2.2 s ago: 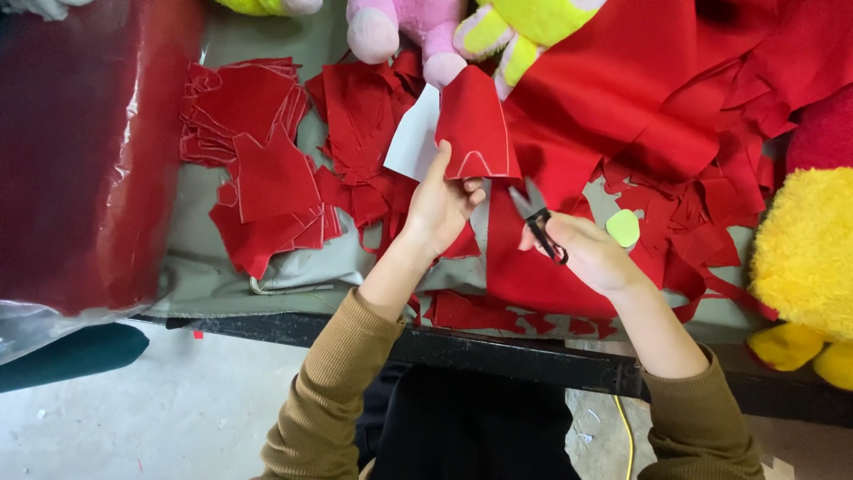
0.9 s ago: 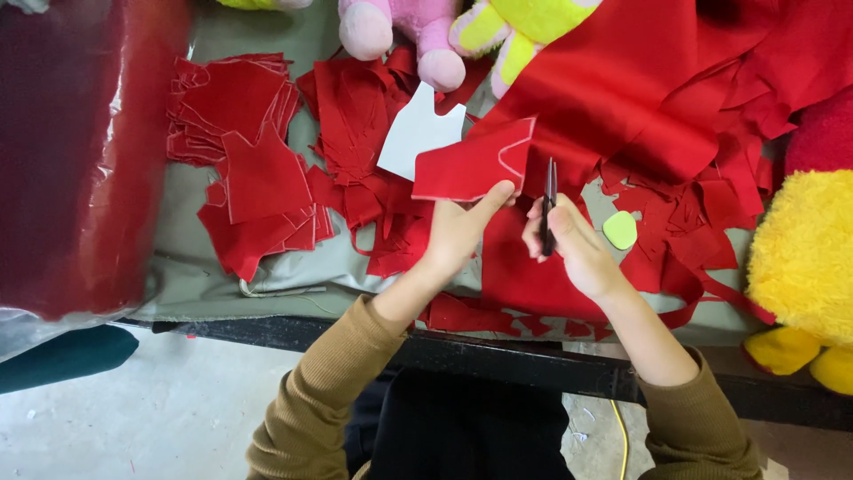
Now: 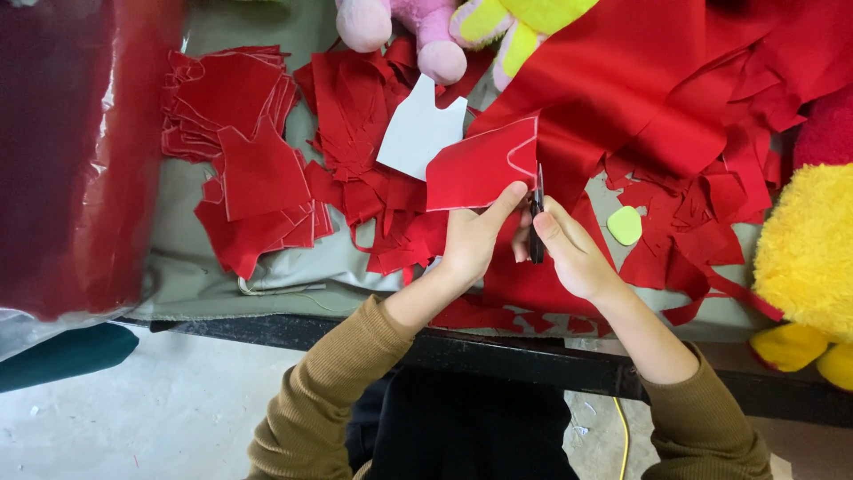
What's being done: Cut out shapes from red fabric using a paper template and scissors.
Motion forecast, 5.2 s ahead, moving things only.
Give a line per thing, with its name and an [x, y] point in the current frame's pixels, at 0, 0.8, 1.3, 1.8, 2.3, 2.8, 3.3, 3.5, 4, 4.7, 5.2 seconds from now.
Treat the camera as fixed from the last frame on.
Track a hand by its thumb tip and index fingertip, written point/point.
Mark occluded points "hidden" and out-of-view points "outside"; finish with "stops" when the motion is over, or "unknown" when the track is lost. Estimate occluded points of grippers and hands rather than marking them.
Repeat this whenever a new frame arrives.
left hand: [519, 185]/[522, 198] [517, 179]/[518, 192] [522, 185]/[520, 182] [518, 182]/[519, 190] [520, 184]/[519, 188] [526, 185]/[521, 175] [524, 184]/[517, 168] [525, 185]/[519, 167] [521, 183]/[516, 177] [528, 191]/[520, 170] [530, 192]/[521, 169]
right hand: [543, 216]/[519, 227] [544, 212]/[523, 225] [544, 207]/[523, 224] [543, 211]/[519, 227] [544, 209]/[522, 225] [542, 206]/[522, 223] [542, 203]/[526, 224] [543, 201]/[526, 224] [555, 201]/[531, 220] stops

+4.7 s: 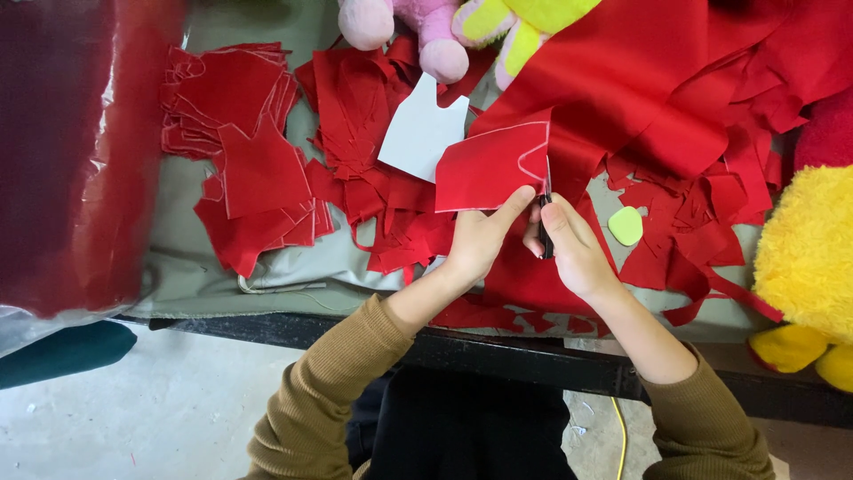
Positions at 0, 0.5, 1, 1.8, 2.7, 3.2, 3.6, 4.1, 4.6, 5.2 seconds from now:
right hand: [552, 204]/[528, 219] [552, 203]/[531, 221] [551, 200]/[532, 223] [557, 202]/[534, 218] [559, 201]/[536, 221] [557, 200]/[538, 218] [565, 199]/[543, 213] [560, 199]/[538, 218] [564, 199]/[544, 217] [565, 202]/[553, 223]

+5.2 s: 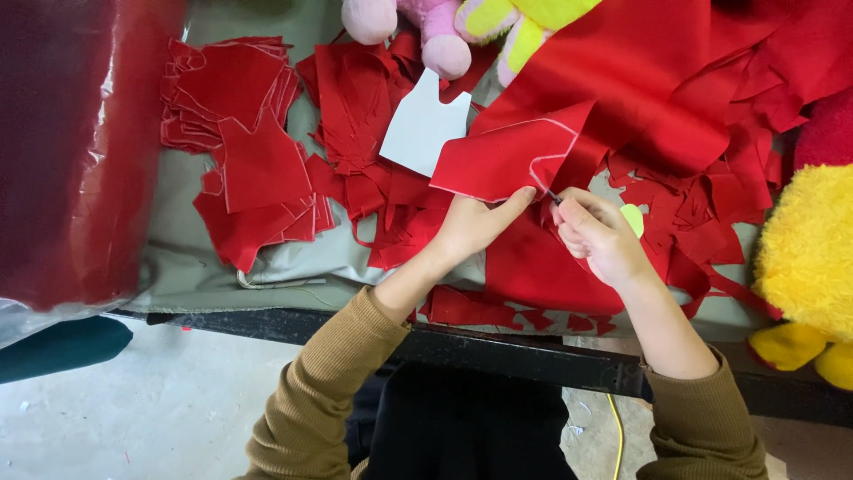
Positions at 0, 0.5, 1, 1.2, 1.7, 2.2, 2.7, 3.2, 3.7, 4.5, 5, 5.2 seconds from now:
left hand: [531, 193]/[523, 160] [532, 193]/[521, 161] [535, 193]/[522, 159] [537, 195]/[523, 162] [535, 200]/[527, 169] [538, 198]/[529, 167] [542, 206]/[533, 174] [544, 200]/[533, 172] [538, 188]/[514, 157] [536, 195]/[515, 164] stops

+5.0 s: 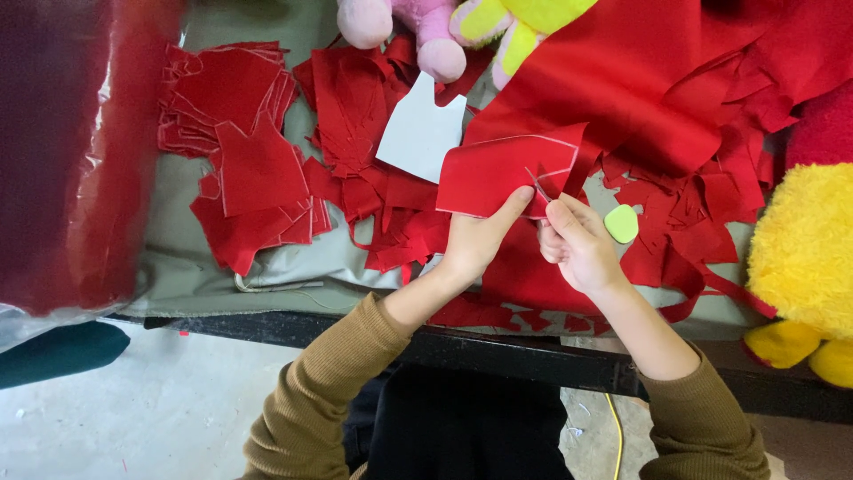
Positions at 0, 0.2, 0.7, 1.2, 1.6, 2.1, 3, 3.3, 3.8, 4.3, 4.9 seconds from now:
black-handled thread snips: [549, 201] [549, 200] [551, 199] [553, 197] [554, 195] [553, 197] [556, 196] [578, 185] [561, 193] [550, 201] [549, 199]
red fabric piece with chalk outline: [505, 172] [506, 172] [508, 175] [510, 176] [509, 177] [509, 178] [512, 182] [531, 167] [514, 176] [512, 194] [508, 193]
left hand: [526, 194]/[506, 166] [527, 194]/[506, 164] [532, 200]/[505, 167] [535, 203]/[504, 173] [540, 203]/[507, 177] [544, 201]/[510, 181] [545, 206]/[518, 183] [482, 164]/[504, 159] [496, 190]/[496, 164] [532, 189]/[516, 174] [527, 194]/[511, 179]
right hand: [553, 203]/[546, 224] [554, 203]/[546, 225] [556, 202]/[545, 221] [557, 200]/[555, 228] [558, 198]/[556, 227] [559, 201]/[555, 225] [559, 199]/[557, 224] [581, 190]/[583, 220] [567, 197]/[572, 225] [552, 204]/[557, 232] [552, 201]/[555, 234]

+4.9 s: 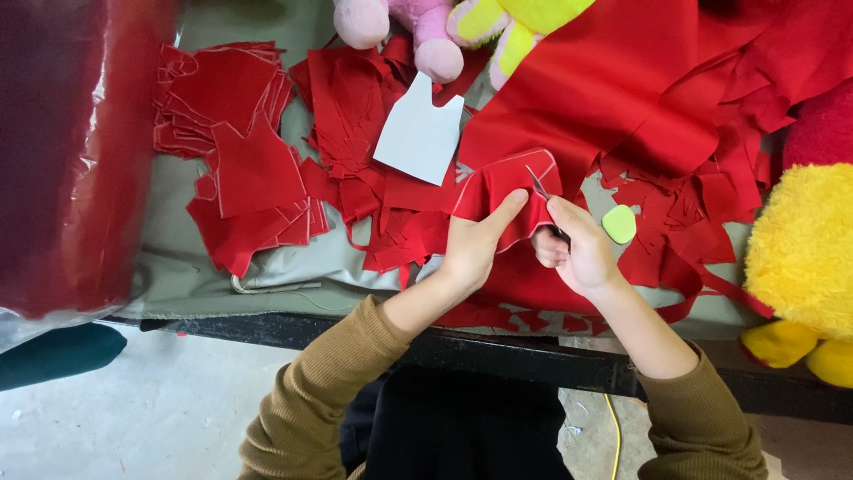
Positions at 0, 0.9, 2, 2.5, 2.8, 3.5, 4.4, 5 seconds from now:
black-handled thread snips: [548, 199] [547, 199] [560, 192] [553, 197] [554, 197] [555, 199] [564, 180] [567, 168]
red fabric piece with chalk outline: [507, 193] [505, 188] [515, 193] [507, 194] [507, 197] [506, 195] [525, 207] [527, 205]
left hand: [526, 194]/[510, 179] [531, 194]/[512, 181] [512, 188]/[514, 176] [526, 196]/[509, 177] [532, 199]/[514, 181] [530, 197]/[510, 177] [546, 209]/[526, 193] [543, 216]/[523, 193]
right hand: [551, 200]/[554, 233] [549, 204]/[545, 229] [566, 197]/[564, 226] [557, 201]/[554, 225] [559, 201]/[553, 227] [560, 204]/[556, 228] [571, 196]/[554, 215] [583, 190]/[554, 183]

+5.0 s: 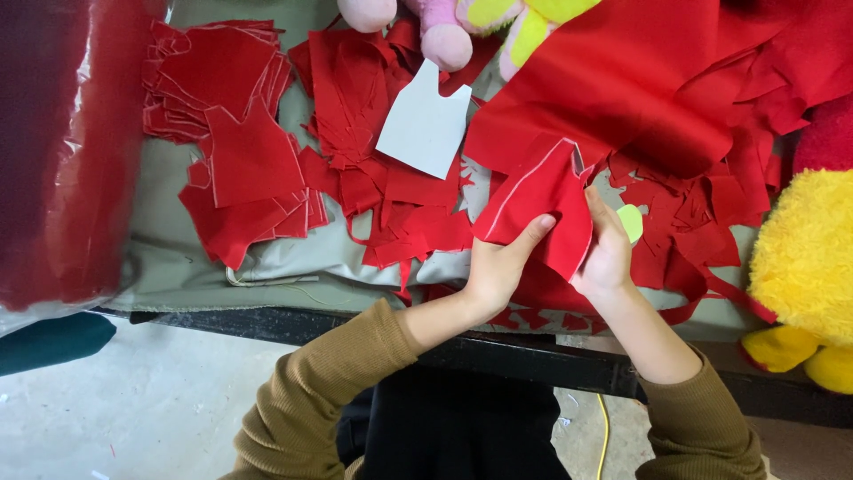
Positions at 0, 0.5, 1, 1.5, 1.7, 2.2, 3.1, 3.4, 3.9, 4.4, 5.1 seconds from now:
black-handled thread snips: [580, 165] [602, 155] [562, 199] [564, 196] [561, 199] [560, 202] [562, 203] [561, 204] [561, 204] [604, 177] [626, 169]
red fabric piece with chalk outline: [537, 203] [564, 199] [538, 204] [538, 193] [538, 199] [534, 208] [535, 211] [533, 212] [533, 213] [522, 210] [532, 165]
left hand: [555, 215]/[533, 190] [567, 225]/[558, 268] [539, 191]/[553, 108] [542, 184]/[547, 177] [541, 184]/[539, 186] [548, 198]/[544, 203] [546, 199]/[542, 200] [548, 200]/[546, 204] [546, 201]/[544, 205] [535, 176]/[532, 177] [502, 153]/[508, 141]
right hand: [596, 189]/[565, 181] [612, 177]/[595, 192] [571, 211]/[560, 231] [571, 200]/[559, 221] [566, 203]/[554, 224] [565, 206]/[550, 219] [565, 205]/[548, 222] [565, 210]/[551, 223] [561, 205]/[548, 225] [612, 187]/[596, 212] [566, 195]/[598, 182]

